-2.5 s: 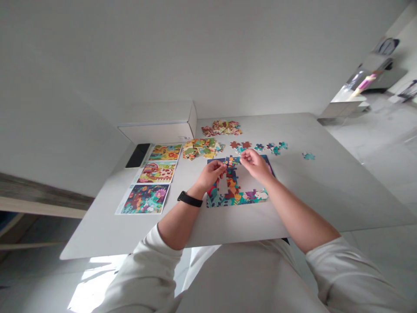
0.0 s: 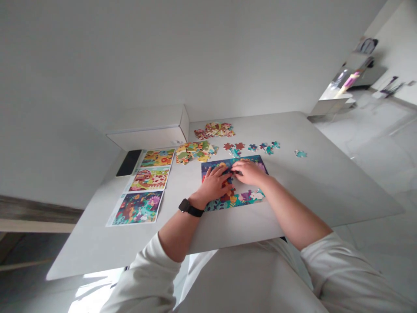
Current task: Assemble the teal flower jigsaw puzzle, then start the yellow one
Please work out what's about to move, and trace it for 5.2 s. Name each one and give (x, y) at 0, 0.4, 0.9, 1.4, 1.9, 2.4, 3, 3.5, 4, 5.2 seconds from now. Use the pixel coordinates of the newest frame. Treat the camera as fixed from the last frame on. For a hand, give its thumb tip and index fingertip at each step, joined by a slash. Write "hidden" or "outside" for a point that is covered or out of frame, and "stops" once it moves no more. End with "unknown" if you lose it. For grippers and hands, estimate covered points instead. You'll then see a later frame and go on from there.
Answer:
light teal puzzle piece: (300, 154) (300, 154) (300, 154) (300, 154) hidden hidden (274, 155) (236, 174) (236, 180) (236, 180)
left hand: (231, 186)/(234, 176) (230, 185)/(233, 176) (223, 175)/(225, 169) (216, 172)/(218, 167) (219, 174)/(221, 172) (219, 175)/(222, 172) (221, 175)/(223, 172) (232, 176)/(228, 175) (234, 180)/(232, 176) (235, 180)/(228, 173)
right hand: (235, 174)/(229, 172) (235, 173)/(232, 175) (235, 174)/(232, 174) (237, 169)/(234, 170) (279, 154)/(276, 152) unknown

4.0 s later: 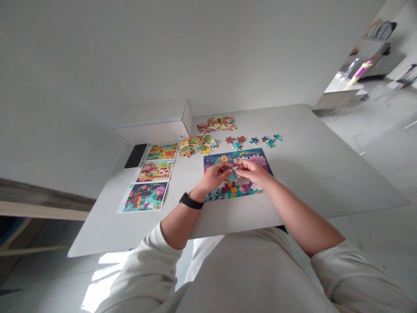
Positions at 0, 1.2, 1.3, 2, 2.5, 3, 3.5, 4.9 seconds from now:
light teal puzzle piece: (235, 169) (235, 169) (236, 169) (240, 178) (240, 179) (240, 179) (241, 179) (248, 177)
left hand: (234, 171)/(233, 168) (235, 171)/(229, 165) (234, 170)/(229, 165) (230, 175)/(232, 171) (231, 178)/(235, 176) (235, 182)/(238, 179) (238, 187)/(243, 183) (242, 195)/(247, 186)
right hand: (234, 173)/(234, 167) (234, 174)/(233, 169) (237, 174)/(235, 169) (242, 179)/(244, 176) (247, 176)/(249, 172) (249, 177)/(250, 173) (247, 176)/(250, 173) (253, 179)/(249, 177)

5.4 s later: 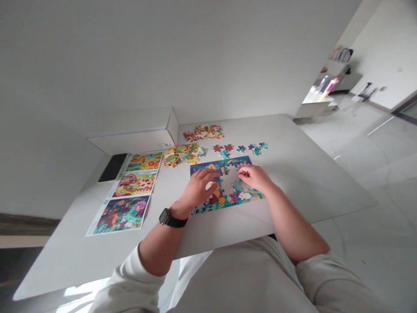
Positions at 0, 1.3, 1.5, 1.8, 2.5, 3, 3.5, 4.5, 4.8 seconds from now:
navy and teal puzzle piece: (241, 149) (241, 143) (240, 142) (237, 165) (224, 176) (224, 176) (225, 177) (242, 177) (244, 179)
left hand: (217, 184)/(221, 177) (205, 175)/(209, 172) (207, 176)/(211, 173) (216, 176)/(215, 174) (222, 181)/(218, 174) (222, 184)/(219, 176) (223, 185)/(220, 177) (217, 181)/(218, 176) (217, 181)/(218, 177)
right hand: (239, 178)/(237, 178) (243, 146)/(246, 144) (241, 146)/(247, 144) (239, 166)/(244, 162) (226, 179)/(230, 176) (227, 180)/(230, 177) (228, 180)/(231, 178) (245, 180)/(246, 176) (246, 182)/(248, 179)

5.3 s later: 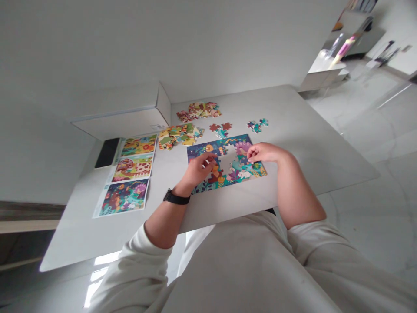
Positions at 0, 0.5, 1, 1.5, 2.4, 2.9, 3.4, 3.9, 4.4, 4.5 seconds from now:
navy and teal puzzle piece: (244, 160) (238, 156) (225, 164) (222, 160) (223, 163) (224, 166) (225, 167) (225, 164) (245, 133) (243, 133)
left hand: (216, 162)/(216, 158) (215, 163)/(217, 159) (216, 163)/(217, 158) (220, 168)/(219, 157) (217, 164)/(217, 163) (219, 167)/(219, 166) (219, 170)/(222, 168) (218, 167)/(221, 162) (210, 158)/(212, 152) (210, 159)/(212, 153)
right hand: (246, 164)/(248, 161) (240, 160)/(242, 156) (228, 167)/(229, 164) (224, 162)/(227, 159) (226, 169)/(223, 161) (225, 169)/(227, 165) (229, 171)/(228, 168) (228, 169)/(228, 165) (248, 133)/(251, 133) (246, 134)/(249, 135)

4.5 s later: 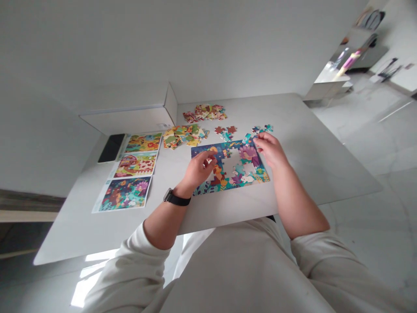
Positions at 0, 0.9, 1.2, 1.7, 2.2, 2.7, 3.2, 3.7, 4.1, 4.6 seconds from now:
navy and teal puzzle piece: (249, 137) (234, 150) stops
left hand: (214, 161)/(216, 155) (230, 159)/(239, 147) (231, 161)/(236, 150) (228, 158)/(228, 150) (227, 157)/(226, 149) (227, 157)/(229, 151) (230, 160)/(234, 157) (230, 162)/(234, 158) (231, 162)/(235, 158) (224, 148)/(226, 140)
right hand: (252, 139)/(254, 139) (235, 152)/(233, 143) (235, 153)/(233, 144) (236, 150)/(238, 148) (237, 155)/(233, 151) (239, 155)/(234, 153) (238, 155)/(234, 154) (239, 154)/(235, 157) (238, 154)/(235, 158) (244, 147)/(241, 148)

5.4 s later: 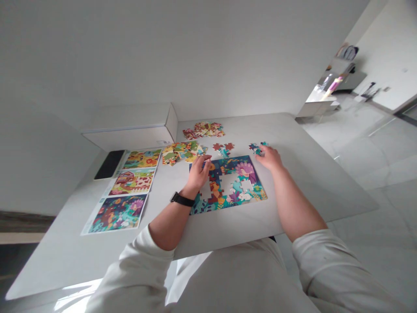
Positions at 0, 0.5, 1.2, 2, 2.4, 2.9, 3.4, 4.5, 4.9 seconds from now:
teal and white puzzle piece: (259, 152) (261, 153) (226, 167) (225, 172) (225, 175) (225, 189) stops
left hand: (210, 159)/(212, 159) (210, 160)/(212, 159) (226, 174)/(223, 173) (223, 170)/(220, 174) (225, 174)/(220, 178) (218, 167)/(220, 171) (214, 188)/(217, 185) (223, 202)/(228, 199) (223, 202)/(227, 197)
right hand: (256, 156)/(257, 149) (258, 157)/(259, 149) (227, 169)/(231, 168) (226, 171)/(228, 169) (226, 178)/(228, 174) (227, 191)/(227, 186) (228, 190)/(229, 185) (231, 183)/(231, 183) (231, 187)/(230, 186)

